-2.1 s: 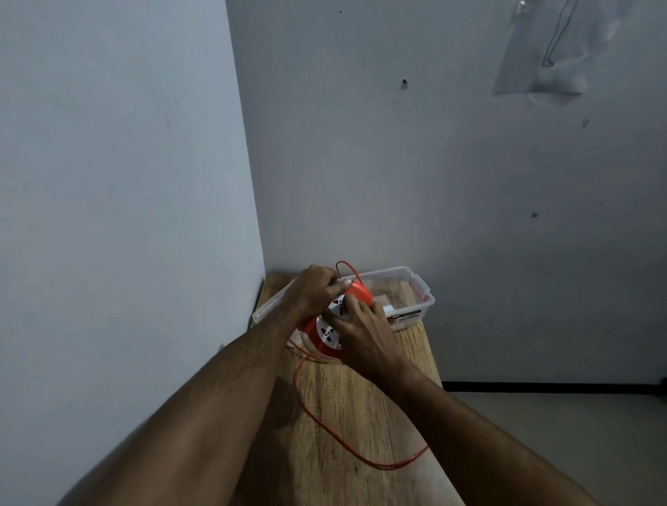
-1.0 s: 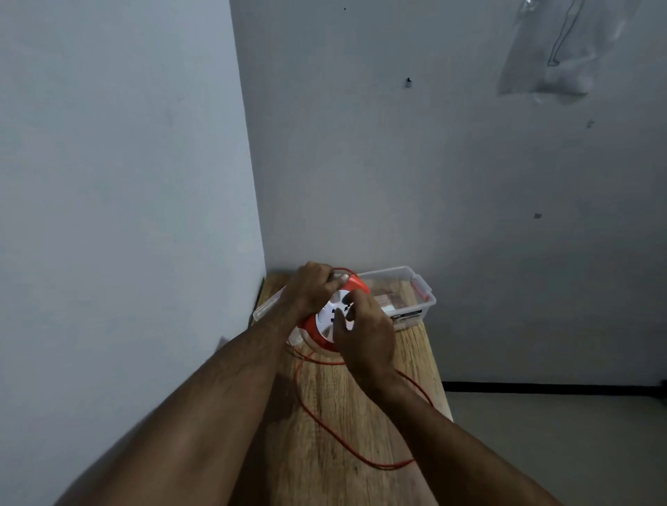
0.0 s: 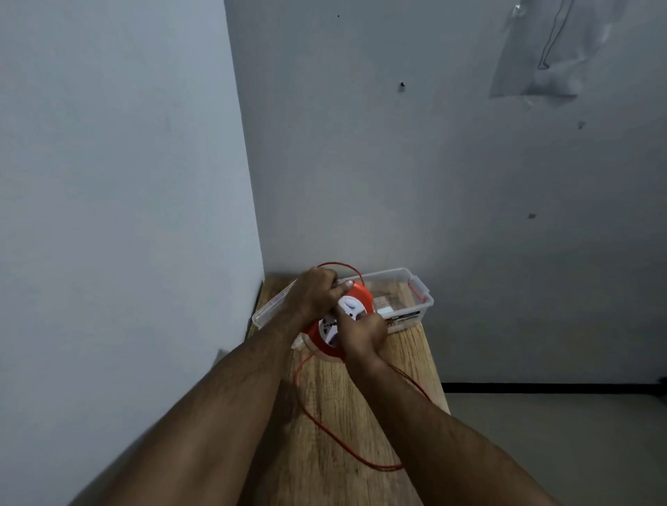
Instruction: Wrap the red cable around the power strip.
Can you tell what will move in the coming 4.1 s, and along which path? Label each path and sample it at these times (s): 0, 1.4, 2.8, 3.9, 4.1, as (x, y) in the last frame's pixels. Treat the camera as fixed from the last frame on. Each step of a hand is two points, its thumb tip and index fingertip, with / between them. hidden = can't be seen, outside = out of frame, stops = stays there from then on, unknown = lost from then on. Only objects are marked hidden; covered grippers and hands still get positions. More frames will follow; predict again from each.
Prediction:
right hand: (332, 301)/(356, 307) (323, 329)/(335, 302) (326, 341)/(332, 299) (333, 335)/(337, 303) (325, 329)/(350, 290)

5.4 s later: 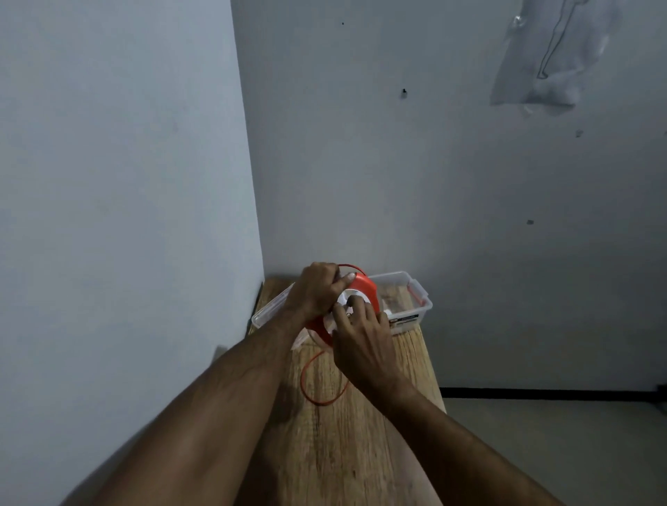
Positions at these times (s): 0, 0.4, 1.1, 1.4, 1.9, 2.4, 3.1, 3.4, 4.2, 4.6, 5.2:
right hand: (330, 335)/(338, 300) (327, 326)/(347, 300) (346, 296)/(366, 321) (337, 320)/(358, 300) (328, 328)/(346, 302) (350, 296)/(368, 319) (321, 328)/(348, 287) (324, 324)/(340, 300) (348, 312)/(361, 312) (320, 326)/(344, 294) (321, 325)/(334, 304)

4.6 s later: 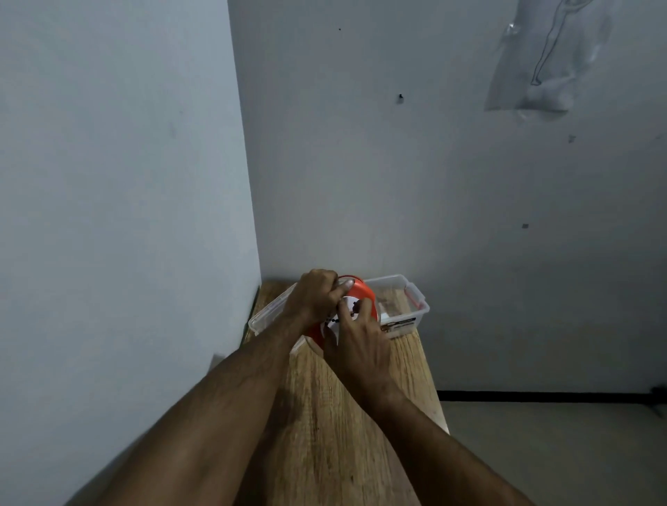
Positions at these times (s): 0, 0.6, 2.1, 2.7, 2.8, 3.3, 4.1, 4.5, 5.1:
left hand: (349, 277)/(335, 291) (352, 284)/(334, 296) (352, 280)/(336, 294) (356, 282)/(336, 294) (358, 283)/(339, 292) (362, 283)/(338, 291) (361, 286)/(341, 295) (360, 291)/(340, 297) (363, 285)/(341, 292)
right hand: (319, 330)/(342, 298) (319, 329)/(332, 308) (326, 338)/(335, 300) (340, 308)/(361, 321) (340, 298)/(351, 321) (343, 307)/(355, 309) (330, 338)/(341, 302) (324, 329)/(341, 307) (343, 310)/(365, 310)

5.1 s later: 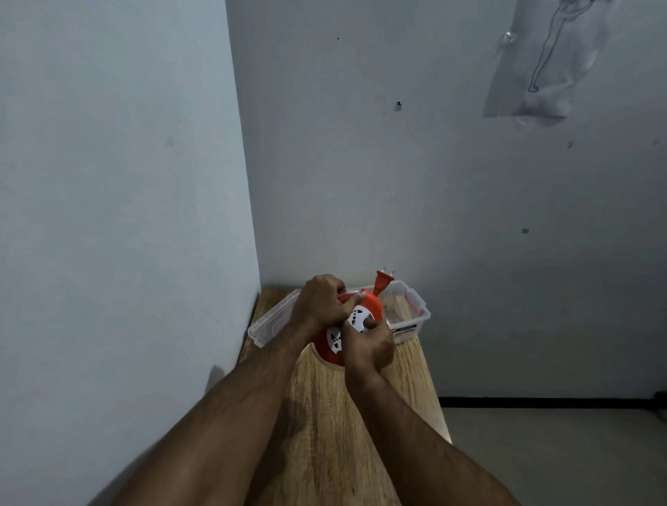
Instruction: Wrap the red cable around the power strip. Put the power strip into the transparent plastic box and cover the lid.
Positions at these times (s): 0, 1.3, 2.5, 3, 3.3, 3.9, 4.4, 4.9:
red and white round power strip reel with cable: (347, 329) (316, 364) (273, 443) (272, 443) (273, 441) (261, 435) stops
transparent plastic box: (393, 312) (393, 312) (393, 312) (393, 312) (393, 312) (377, 317) stops
left hand: (363, 293)/(341, 299) (303, 330)/(299, 344) (257, 411)/(253, 404) (257, 412)/(252, 404) (258, 395)/(257, 389) (346, 312)/(343, 307) (351, 301)/(341, 293) (351, 306)/(345, 290)
right hand: (343, 318)/(365, 317) (336, 355)/(343, 339) (286, 431)/(303, 412) (288, 429)/(303, 411) (304, 411)/(318, 391) (411, 310)/(416, 299) (419, 299)/(428, 296) (419, 316)/(422, 303)

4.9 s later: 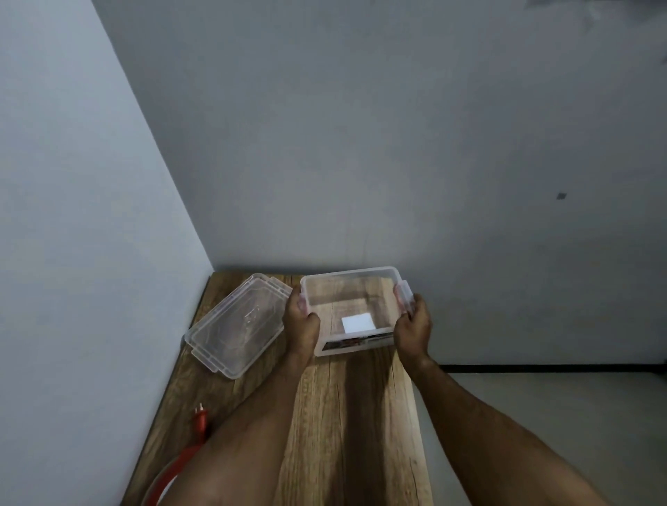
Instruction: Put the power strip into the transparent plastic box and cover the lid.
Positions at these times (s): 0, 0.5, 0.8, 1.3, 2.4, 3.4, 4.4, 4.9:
red and white round power strip reel with cable: (177, 480) (177, 480) (177, 480) (177, 480) (177, 480) (191, 493) (345, 424) (351, 452)
transparent plastic box: (354, 310) (352, 347) (351, 390) (353, 442) (352, 448) stops
left hand: (313, 308)/(306, 285) (303, 344)/(298, 318) (295, 400)/(291, 362) (286, 465)/(283, 413) outside/(107, 479) outside/(112, 496) (310, 412)/(308, 384) (330, 431)/(337, 409)
right hand: (404, 318)/(410, 298) (407, 364)/(418, 341) (416, 420)/(424, 392) (420, 490)/(426, 456) (239, 479)/(247, 445) (175, 491)/(220, 446) (364, 394)/(373, 387) (395, 417)/(397, 417)

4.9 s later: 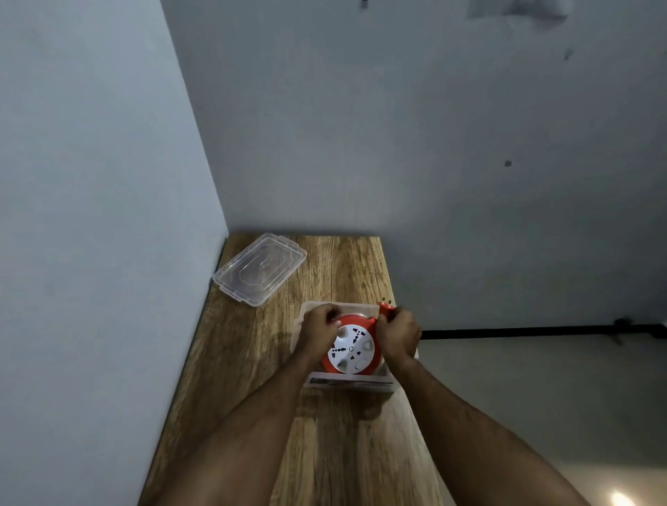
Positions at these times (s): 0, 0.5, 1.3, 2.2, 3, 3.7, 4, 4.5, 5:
transparent plastic lid: (260, 269) (260, 269) (260, 269) (260, 269) (258, 265) (261, 265) (267, 253) (305, 246) (350, 278)
left hand: (336, 322)/(341, 309) (347, 321)/(332, 312) (337, 315)/(336, 308) (283, 271)/(260, 262) (235, 268)/(214, 273) (240, 258)/(215, 259) (234, 251)/(221, 243) (271, 238)/(269, 237) (302, 278)/(301, 262)
right hand: (384, 312)/(385, 315) (384, 311)/(386, 314) (376, 330)/(380, 328) (327, 285)/(339, 258) (278, 251)/(286, 236) (278, 248)/(291, 237) (291, 239)/(302, 229) (346, 241)/(345, 235) (423, 296)/(411, 278)

